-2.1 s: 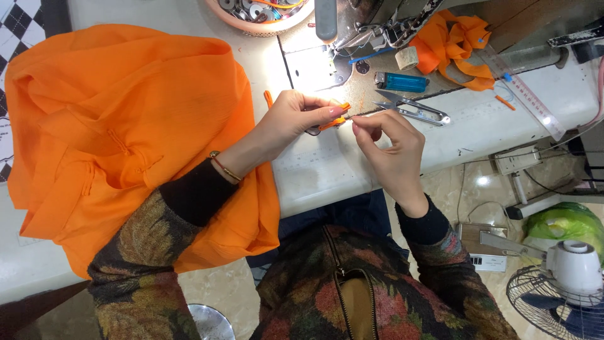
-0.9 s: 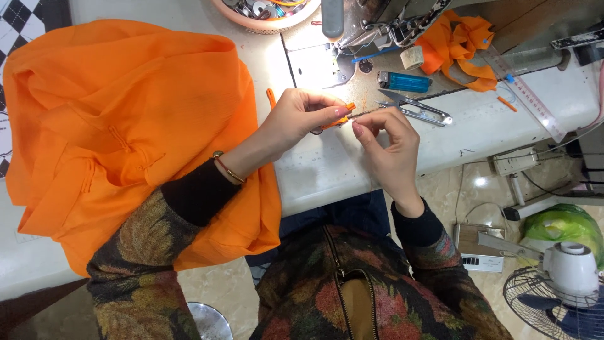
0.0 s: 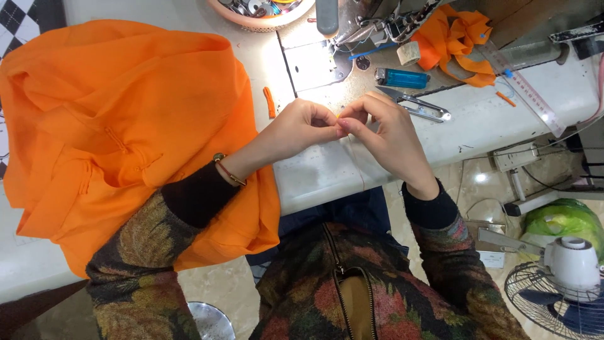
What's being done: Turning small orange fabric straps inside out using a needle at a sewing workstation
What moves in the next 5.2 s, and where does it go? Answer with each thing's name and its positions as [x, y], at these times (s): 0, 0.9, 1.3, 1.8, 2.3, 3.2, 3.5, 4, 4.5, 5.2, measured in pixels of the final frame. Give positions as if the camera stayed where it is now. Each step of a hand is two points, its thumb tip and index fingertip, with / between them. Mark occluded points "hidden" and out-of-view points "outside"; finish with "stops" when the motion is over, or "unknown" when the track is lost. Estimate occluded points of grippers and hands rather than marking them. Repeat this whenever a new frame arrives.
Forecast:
small folded orange fabric strap: [340, 124] [350, 134] [350, 135] [349, 130] [349, 132] [346, 114] [345, 115] [346, 124] [346, 122] [334, 116]
sewing needle with thread: hidden hidden hidden hidden [390, 87] [358, 111] [359, 111] [350, 115] [357, 113] hidden
left hand: [346, 134]/[346, 136] [346, 135]/[349, 138] [346, 136]/[348, 139] [347, 133]/[348, 136] [347, 133]/[349, 135] [342, 117]/[346, 121] [342, 120]/[344, 120] [345, 126]/[345, 128] [344, 124]/[345, 128] [346, 127]/[347, 121]
right hand: [340, 120]/[340, 120] [396, 112]/[373, 96] [405, 85]/[394, 91] [366, 110]/[354, 92] [396, 79]/[392, 86] [352, 119]/[350, 100] [377, 109]/[367, 107] [362, 110]/[356, 113] [377, 107]/[367, 111] [348, 119]/[352, 120]

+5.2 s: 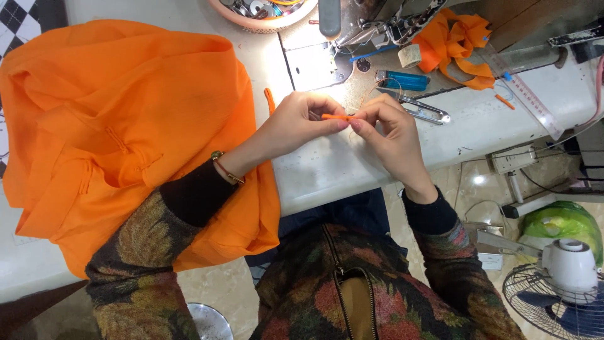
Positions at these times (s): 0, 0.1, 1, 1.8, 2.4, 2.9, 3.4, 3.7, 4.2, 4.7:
small folded orange fabric strap: [336, 117] [342, 111] [344, 96] [352, 97] [349, 93] [348, 91] [356, 107] [358, 111] [361, 102] [361, 103]
left hand: [348, 128]/[349, 122] [354, 133]/[353, 118] [349, 107]/[351, 108] [356, 116]/[359, 109] [350, 111]/[354, 109] [350, 109]/[353, 108] [354, 123]/[357, 126] [354, 124]/[355, 127] [355, 122]/[356, 120] [355, 118]/[357, 117]
right hand: [349, 120]/[353, 121] [353, 116]/[354, 120] [366, 106]/[360, 115] [357, 109]/[361, 106] [353, 115]/[356, 106] [355, 119]/[354, 105] [355, 115]/[355, 106] [348, 121]/[354, 117] [354, 108]/[356, 117] [359, 102]/[355, 113]

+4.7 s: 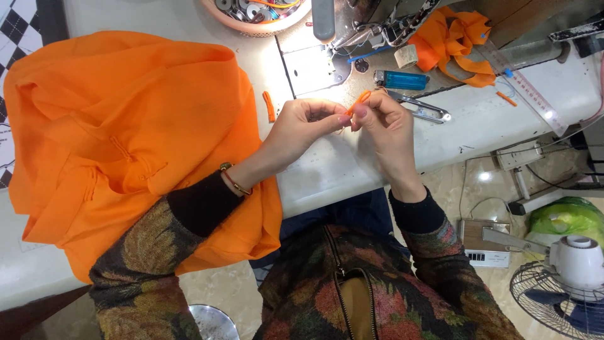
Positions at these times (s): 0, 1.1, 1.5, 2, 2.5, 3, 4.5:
small folded orange fabric strap: [359, 104] [347, 95] [348, 95] [348, 96] [348, 97] [350, 99] [353, 106]
left hand: [353, 119]/[356, 118] [341, 110]/[345, 117] [342, 110]/[346, 119] [342, 112]/[347, 117] [342, 112]/[347, 116] [343, 113]/[348, 115] [349, 123]/[352, 124]
right hand: [357, 103]/[354, 114] [376, 118]/[378, 114] [351, 125]/[353, 120] [351, 126]/[352, 119] [349, 125]/[351, 118] [350, 126]/[351, 120] [348, 117]/[351, 113]

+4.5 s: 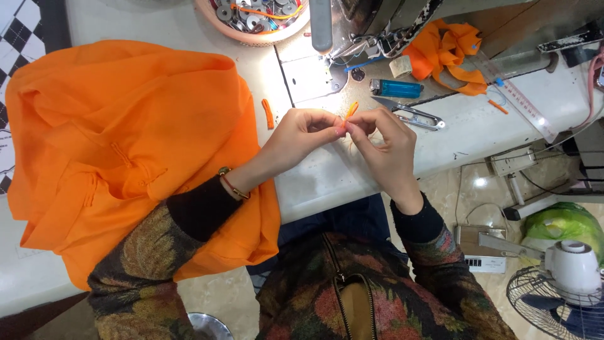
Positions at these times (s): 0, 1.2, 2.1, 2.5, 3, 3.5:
right hand: [345, 123]/[348, 120] [345, 125]/[353, 130] [354, 136]/[358, 130] [353, 135]/[355, 130] [352, 137]/[352, 132] [350, 137]/[349, 133]

